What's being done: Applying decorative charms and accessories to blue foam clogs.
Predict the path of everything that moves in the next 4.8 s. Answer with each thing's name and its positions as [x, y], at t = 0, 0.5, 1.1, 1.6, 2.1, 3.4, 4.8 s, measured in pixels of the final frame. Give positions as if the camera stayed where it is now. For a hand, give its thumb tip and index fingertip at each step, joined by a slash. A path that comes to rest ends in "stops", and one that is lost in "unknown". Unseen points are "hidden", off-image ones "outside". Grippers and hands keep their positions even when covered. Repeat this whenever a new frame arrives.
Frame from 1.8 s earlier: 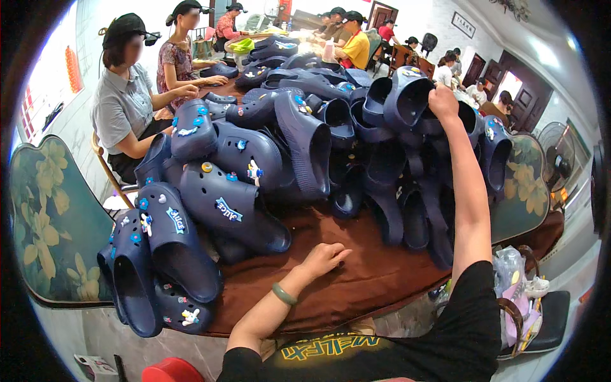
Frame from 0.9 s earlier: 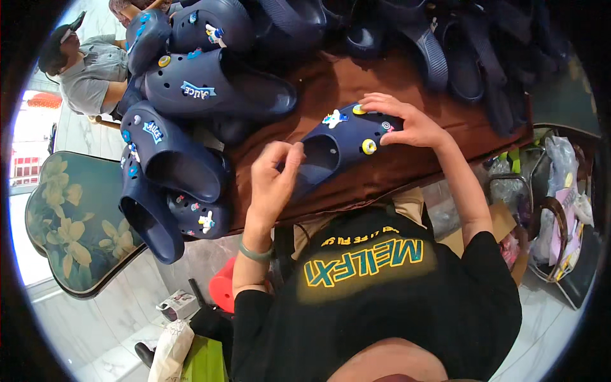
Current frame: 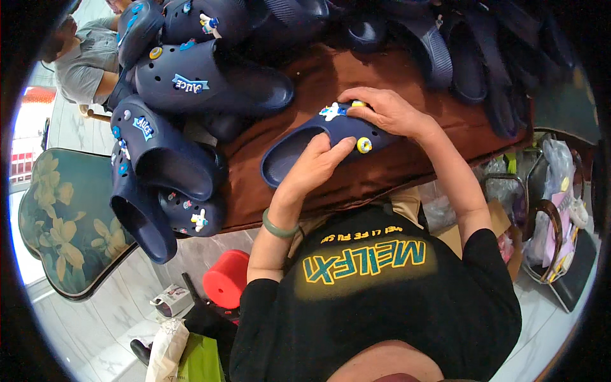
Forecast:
navy clog with white and yellow charms: [325, 143] [330, 146] [323, 146] [321, 130] [326, 126] [328, 125] [323, 149]
white and blue character charm: [331, 112] [333, 116] hidden hidden hidden hidden [347, 129]
round yellow charm: [364, 145] [362, 147] [364, 142] [363, 130] [366, 127] [394, 69] [394, 69]
round yellow charm: [358, 104] hidden hidden hidden hidden [368, 61] [368, 61]
left hand: [351, 140]/[355, 132] [341, 130]/[341, 135] [345, 131]/[346, 132] [362, 125]/[359, 114] [360, 125]/[357, 117] [360, 129]/[358, 112] [345, 154]/[351, 128]
right hand: [352, 105]/[346, 97] [333, 125]/[320, 118] [311, 91]/[324, 95] [371, 106]/[370, 97] [367, 128]/[367, 116] [390, 79]/[393, 57] [362, 142]/[356, 124]

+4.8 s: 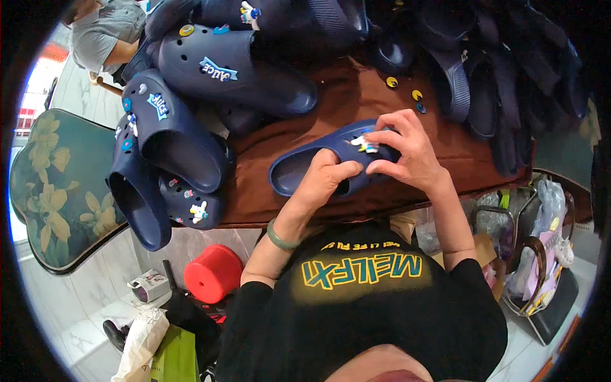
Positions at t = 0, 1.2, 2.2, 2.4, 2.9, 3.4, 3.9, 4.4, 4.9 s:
navy clog with white and yellow charms: [336, 159] [346, 154] [346, 152] [345, 152] [346, 147] [344, 140] stops
white and blue character charm: [363, 143] [360, 132] [358, 131] [356, 132] [351, 122] [344, 112] [347, 111] [345, 111] [342, 114]
round yellow charm: [417, 95] [417, 95] [417, 95] [417, 95] [414, 91] [407, 108] [381, 143] [378, 143] [377, 146]
left hand: [358, 167]/[366, 143] [359, 151]/[360, 154] [360, 150]/[362, 151] [357, 146]/[353, 154] [339, 134]/[348, 132] [351, 126]/[351, 145] [357, 129]/[356, 151] [356, 135]/[350, 153] [370, 149]/[365, 143]
right hand: [375, 158]/[373, 140] [381, 139]/[369, 128] [371, 143]/[368, 136] [372, 145]/[367, 139] [421, 98]/[421, 86] [407, 112]/[407, 103] [384, 151]/[388, 144] [386, 154]/[384, 144] [395, 142]/[398, 134]

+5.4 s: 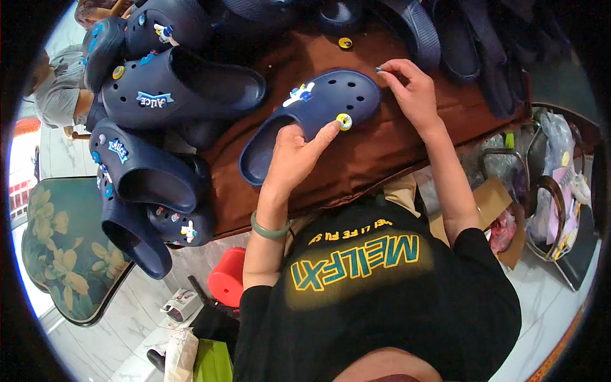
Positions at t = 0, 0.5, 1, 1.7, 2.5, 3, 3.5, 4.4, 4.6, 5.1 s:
navy clog with white and yellow charms: [310, 121] [308, 123] [305, 124] [306, 124] [309, 123] [307, 122] [306, 123] [310, 119] [297, 120] [270, 134]
white and blue character charm: [300, 94] [299, 94] [301, 95] [301, 95] [303, 93] [303, 93] [305, 92] [304, 87] [294, 90] [234, 116]
round yellow charm: [344, 121] [342, 121] [344, 122] [344, 121] [345, 122] [344, 121] [344, 120] [347, 114] [335, 118] [277, 146]
round yellow charm: [345, 43] [345, 43] [345, 43] [345, 43] [346, 42] [356, 65] [335, 79] [331, 73] [318, 78] [249, 90]
small teal and pink charm: [379, 70] [359, 95] [355, 92] [360, 99] [364, 98] [364, 98] [364, 98] [358, 94] [356, 94] [309, 87]
left hand: [336, 124]/[329, 117] [335, 123]/[332, 116] [339, 128]/[335, 121] [337, 129]/[336, 119] [340, 125]/[335, 123] [337, 128]/[336, 119] [341, 129]/[339, 120] [338, 121]/[336, 112] [336, 119]/[334, 107] [277, 141]/[281, 114]
right hand: [383, 76]/[384, 68] [376, 115]/[367, 104] [372, 98]/[363, 93] [370, 101]/[369, 93] [353, 44]/[344, 36] [356, 68]/[358, 61] [346, 83]/[345, 77] [324, 81]/[333, 72] [340, 52]/[333, 57] [372, 51]/[360, 58]

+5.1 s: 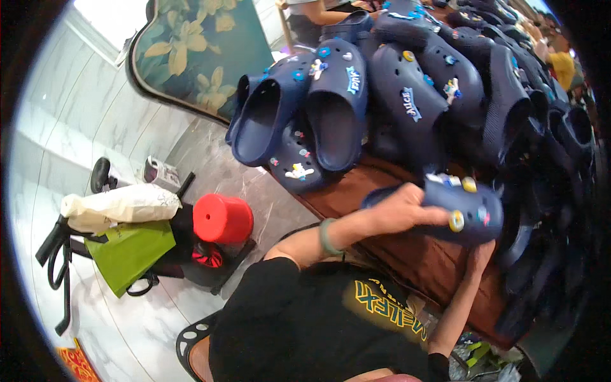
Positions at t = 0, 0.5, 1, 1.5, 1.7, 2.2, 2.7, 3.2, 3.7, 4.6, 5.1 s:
navy clog with white and yellow charms: [444, 208] [389, 45] [369, 39] [372, 49] [378, 38] [289, 31] [393, 30] [394, 46] [402, 46] [406, 59] [406, 59]
white and blue character charm: [443, 180] [400, 1] hidden hidden hidden hidden outside [393, 4] [396, 6] [402, 8] [402, 8]
round yellow charm: [456, 221] [393, 15] [389, 14] [397, 30] [396, 7] outside outside [403, 20] [411, 18] [417, 20] [417, 20]
round yellow charm: [469, 185] [419, 74] [359, 2] [369, 16] outside outside hidden hidden hidden hidden hidden
small teal and pink charm: [483, 216] [448, 91] [386, 0] outside outside outside hidden hidden hidden hidden hidden
navy clog with Alice banner and yellow charm: [411, 105] [411, 105] [411, 105] [411, 105] [411, 105] [417, 126] [483, 74] [486, 55] stops
navy clog with Alice banner and white charms: hidden [578, 131] [578, 131] [578, 131] [578, 131] [578, 131] [578, 131] [578, 131] [578, 131] [448, 224] [425, 211]
white and blue character charm: hidden hidden hidden hidden hidden hidden hidden hidden hidden [503, 222] [465, 214]
blue Alice banner charm: hidden hidden hidden hidden hidden hidden hidden hidden hidden [470, 249] [439, 228]
small pale bow charm: hidden hidden hidden hidden hidden hidden hidden hidden hidden [491, 210] [456, 194]
small round gray charm: hidden hidden hidden hidden hidden hidden hidden hidden hidden [472, 206] [440, 186]
left hand: [448, 216]/[455, 207] [393, 34]/[383, 31] [401, 52]/[371, 46] [390, 56]/[376, 57] [382, 53]/[378, 49] [289, 45]/[294, 39] [406, 22]/[391, 26] [415, 46]/[395, 51] [415, 64]/[392, 59] [431, 211]/[448, 192] [419, 200]/[418, 200]
right hand: [491, 224]/[481, 220] [473, 218]/[465, 218] [472, 218]/[466, 220] [470, 221]/[467, 223] [454, 209]/[465, 199] [437, 171]/[438, 163] [479, 121]/[481, 100] [485, 49]/[495, 53] [540, 96]/[555, 92] [476, 252]/[482, 251] [456, 224]/[462, 203]

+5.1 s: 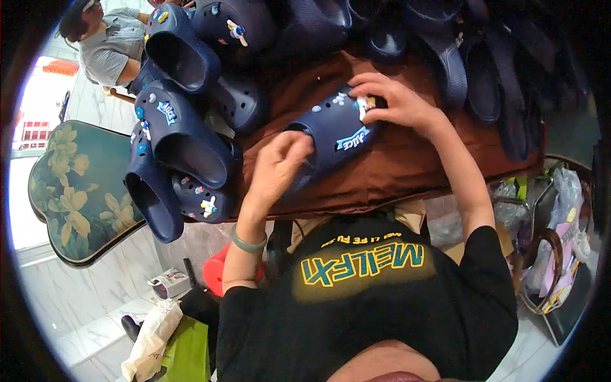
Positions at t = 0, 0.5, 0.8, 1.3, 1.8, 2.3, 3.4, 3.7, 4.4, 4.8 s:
white and blue character charm: [366, 105] [365, 106] [364, 107] [361, 84] [348, 90] [322, 107] [313, 106] [310, 102] [324, 106] [326, 112]
left hand: [305, 141]/[308, 139] [342, 143]/[345, 121] [336, 129]/[341, 111] [338, 135]/[343, 115] [338, 139]/[344, 116] [337, 138]/[343, 120] [330, 139]/[332, 128] [329, 137]/[332, 127] [329, 142]/[327, 123] [331, 138]/[328, 116]
right hand: [369, 120]/[356, 98] [363, 114]/[364, 103] [364, 119]/[358, 93] [357, 89]/[355, 82] [337, 101]/[336, 96] [321, 116]/[314, 109] [311, 109]/[313, 107] [311, 106]/[317, 104] [318, 114]/[316, 109] [325, 112]/[322, 105]

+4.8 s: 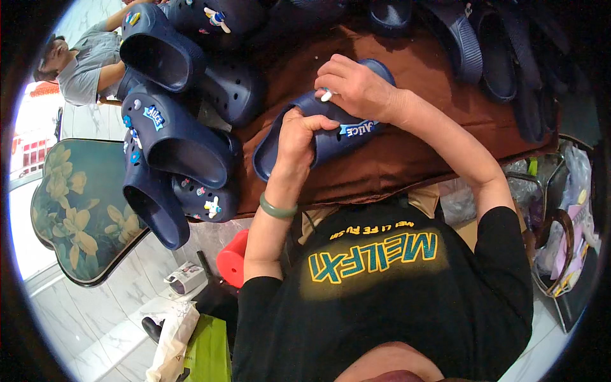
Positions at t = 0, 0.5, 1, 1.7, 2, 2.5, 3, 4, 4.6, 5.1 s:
white and blue character charm: [327, 95] [335, 102] [338, 95] [338, 103] [373, 83] [405, 56] [397, 59] stops
blue Alice banner charm: [357, 129] [360, 137] [366, 133] [358, 138] [364, 139] [369, 134] [374, 137] [376, 121] [420, 87] [418, 86]
left hand: [335, 123]/[330, 98] [316, 96]/[329, 100] [330, 114]/[331, 103] [328, 133]/[333, 118] [325, 138]/[330, 125] [359, 138]/[354, 114] [360, 133]/[355, 113] [353, 124]/[360, 117] unknown
right hand: [325, 95]/[322, 87] [338, 100]/[331, 94] [335, 95]/[330, 90] [329, 103]/[328, 96] [348, 92]/[347, 83] [398, 56]/[403, 43] [383, 117]/[383, 98] [377, 123]/[374, 118] [424, 94]/[425, 81] [422, 92]/[423, 80]

